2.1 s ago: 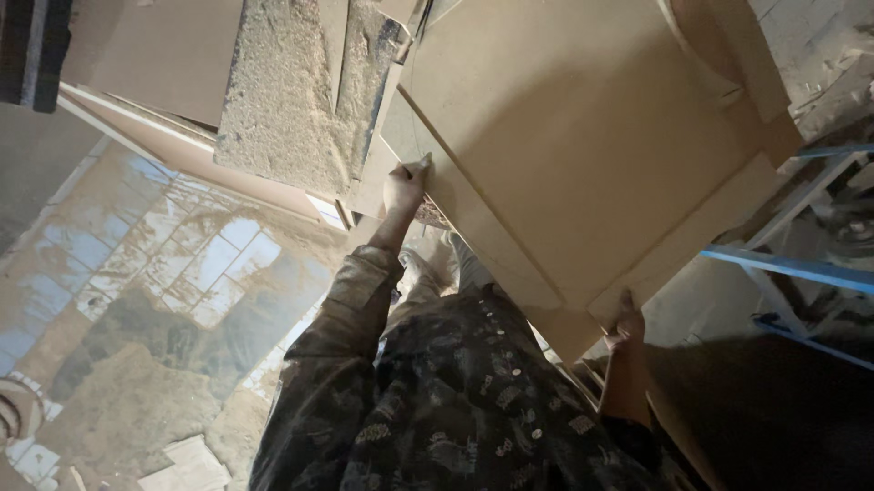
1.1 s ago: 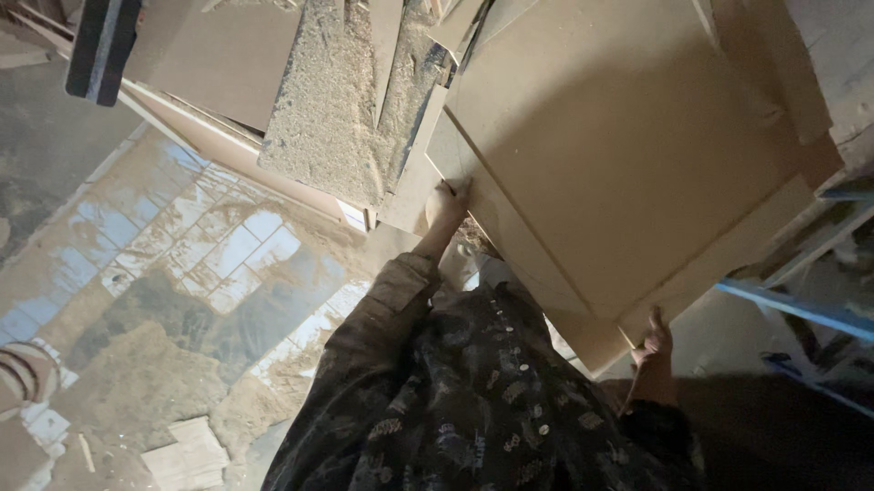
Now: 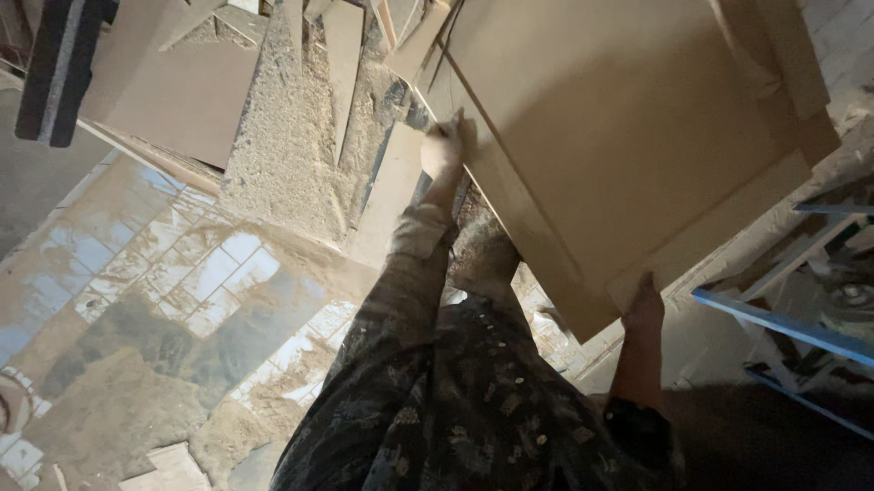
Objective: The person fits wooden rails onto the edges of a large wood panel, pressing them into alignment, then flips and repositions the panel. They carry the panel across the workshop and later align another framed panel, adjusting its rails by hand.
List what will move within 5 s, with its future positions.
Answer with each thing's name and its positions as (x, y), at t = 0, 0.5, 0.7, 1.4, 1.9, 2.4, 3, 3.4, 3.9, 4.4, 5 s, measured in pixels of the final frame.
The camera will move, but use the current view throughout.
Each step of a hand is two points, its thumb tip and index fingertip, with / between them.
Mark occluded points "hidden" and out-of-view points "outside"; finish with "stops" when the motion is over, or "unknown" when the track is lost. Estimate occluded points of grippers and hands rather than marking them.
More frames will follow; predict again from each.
large wood panel with edge rails: (620, 109) (605, 174) (599, 187) (585, 180) (580, 192) (574, 185) (571, 177) (577, 168) (591, 135) (585, 172) (577, 174)
left hand: (460, 103)/(453, 123) (442, 179)/(431, 194) (434, 196)/(425, 211) (422, 174)/(421, 184) (424, 179)/(414, 191) (434, 189)/(426, 204) (438, 199)/(435, 211) (443, 190)/(446, 196) (454, 146)/(453, 154) (444, 190)/(437, 191) (437, 209)/(428, 218)
right hand: (653, 265)/(634, 262) (650, 310)/(636, 301) (659, 314)/(637, 304) (628, 320)/(616, 326) (612, 335)/(602, 333) (561, 351)/(572, 338) (574, 340)/(568, 329) (580, 337)/(575, 325) (580, 306)/(577, 295) (602, 332)/(594, 322) (609, 332)/(613, 325)

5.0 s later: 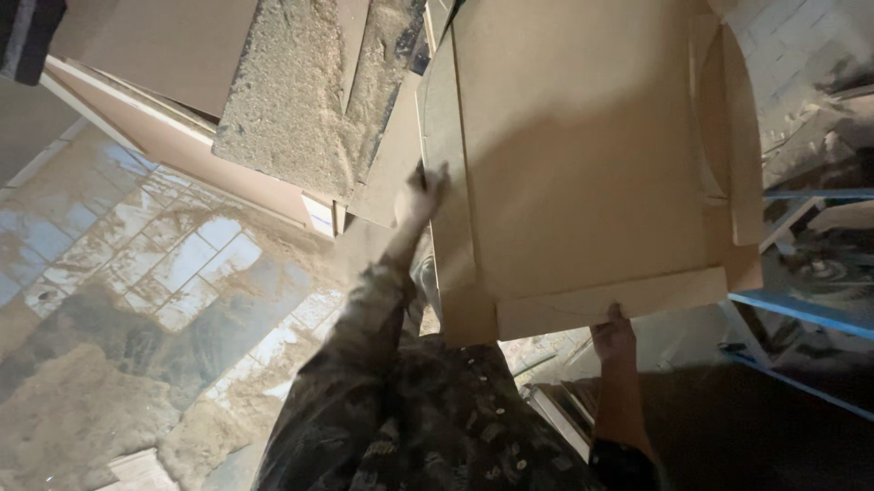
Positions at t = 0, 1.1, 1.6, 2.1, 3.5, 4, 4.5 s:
left hand: (444, 168)/(433, 181) (444, 190)/(432, 198) (438, 166)/(430, 179) (424, 175)/(416, 185) (407, 145)/(402, 159) (405, 140)/(399, 154) (400, 128)/(393, 146)
right hand: (615, 293)/(618, 286) (612, 296)/(610, 290) (598, 302)/(594, 295) (584, 295)/(579, 289) (621, 313)/(615, 310) (615, 316)/(608, 306) (596, 327)/(593, 317)

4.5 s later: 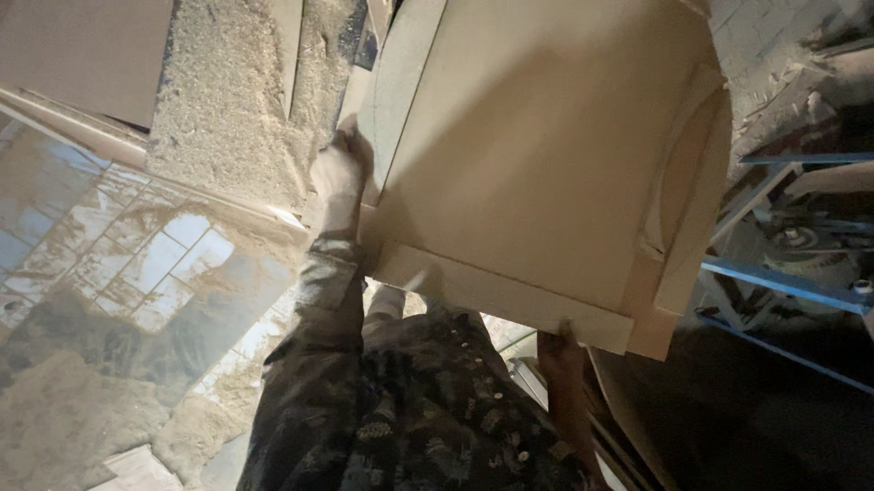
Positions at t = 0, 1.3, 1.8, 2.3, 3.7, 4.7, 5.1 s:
large wood panel with edge rails: (544, 125) (548, 105) (594, 16) outside (541, 148) (538, 141) (537, 136)
left hand: (353, 124)/(350, 141) (426, 246)/(440, 214) (435, 147)/(459, 103) (453, 110)/(492, 53) (408, 243)/(387, 231) (407, 216)/(406, 228) (400, 202)/(400, 213)
right hand: (567, 315)/(565, 304) (535, 292)/(527, 288) (545, 208)/(545, 199) (562, 160)/(564, 158) (659, 283)/(653, 281) (636, 300)/(638, 295) (626, 299)/(620, 295)

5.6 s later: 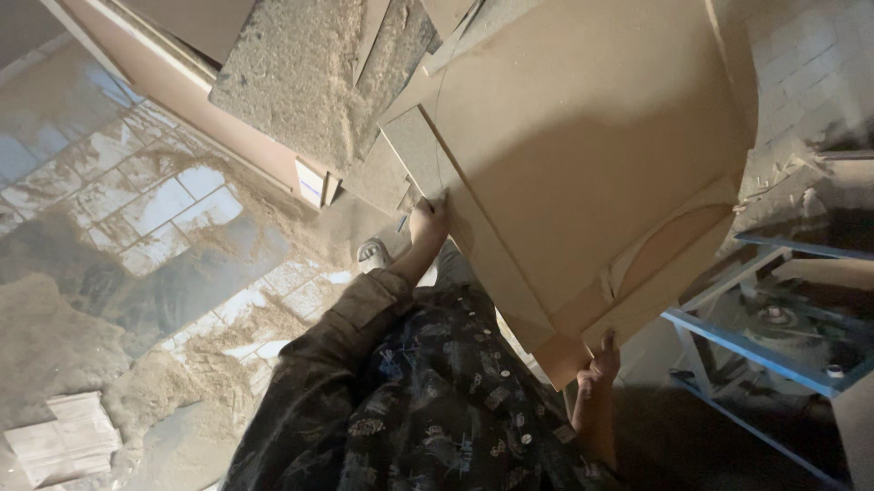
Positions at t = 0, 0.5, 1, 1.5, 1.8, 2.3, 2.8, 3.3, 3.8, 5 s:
large wood panel with edge rails: (574, 147) (603, 99) (618, 85) (615, 124) (589, 165) (579, 164) (576, 166) (571, 165) (578, 161) (575, 139)
left hand: (447, 188)/(441, 205) (475, 116)/(463, 139) (483, 86)/(473, 107) (470, 129)/(463, 149) (446, 192)/(439, 212) (444, 180)/(434, 195) (441, 181)/(428, 197) (443, 183)/(432, 198) (445, 180)/(435, 198) (440, 132)/(435, 149)
right hand: (617, 324)/(610, 320) (629, 289)/(616, 287) (623, 276)/(621, 269) (629, 301)/(626, 278) (636, 309)/(629, 300) (620, 319)/(617, 311) (612, 324)/(605, 317) (615, 321)/(611, 315) (623, 318)/(616, 308) (574, 321)/(563, 310)

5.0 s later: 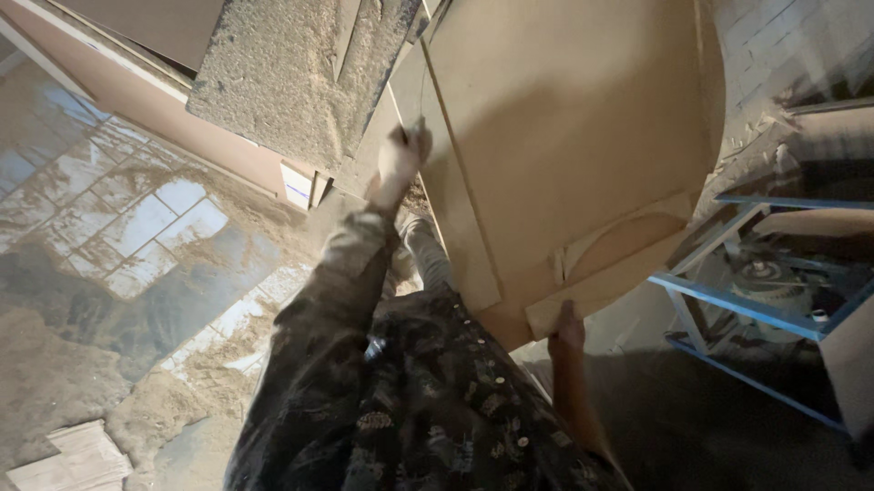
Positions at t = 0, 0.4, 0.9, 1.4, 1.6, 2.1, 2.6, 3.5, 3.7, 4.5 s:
large wood panel with edge rails: (560, 116) (566, 100) (572, 93) (597, 46) (597, 57) (572, 123) (571, 122) (598, 92) (579, 124) (578, 128)
left hand: (426, 122)/(421, 139) (433, 127)/(429, 136) (438, 105)/(431, 123) (459, 36)/(453, 59) (458, 52)/(448, 73) (422, 121)/(419, 130) (426, 154)/(416, 161) (447, 90)/(442, 101) (426, 144)/(414, 138) (422, 118)/(418, 135)
right hand: (575, 296)/(563, 287) (553, 293)/(550, 281) (536, 288)/(541, 274) (564, 240)/(554, 230) (549, 258)/(559, 244) (599, 284)/(586, 277) (588, 285)/(581, 276) (594, 253)/(587, 242) (584, 285)/(576, 273) (566, 287)/(557, 278)

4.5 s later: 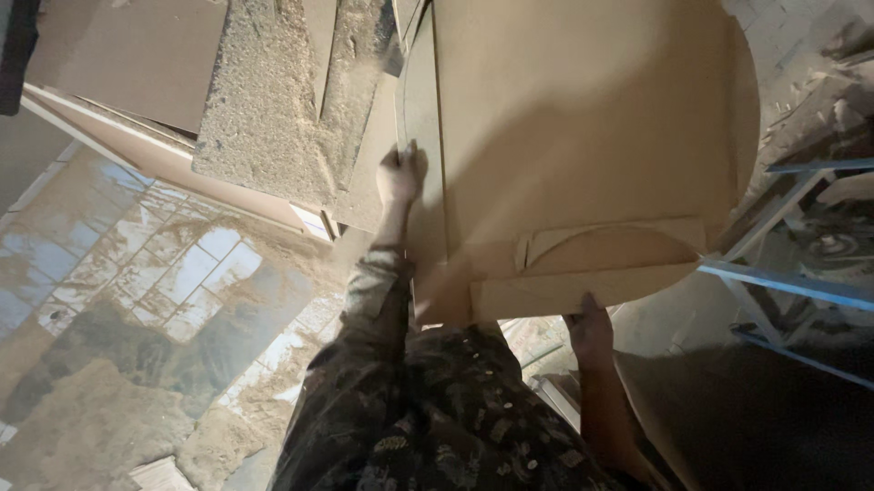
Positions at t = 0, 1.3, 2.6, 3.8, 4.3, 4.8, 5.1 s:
large wood panel with edge rails: (579, 125) (594, 77) (576, 117) (575, 114) (573, 118) (587, 88) (599, 58)
left hand: (416, 141)/(416, 158) (415, 113)/(410, 125) (389, 137)/(382, 153) (451, 242)/(443, 202) (449, 268)/(462, 240) (448, 235)/(465, 203) (453, 212)/(473, 170)
right hand: (592, 292)/(584, 283) (586, 243)/(580, 232) (623, 284)/(609, 278) (595, 287)/(587, 277) (582, 285)/(574, 275) (585, 262)/(575, 251) (592, 235)/(583, 225)

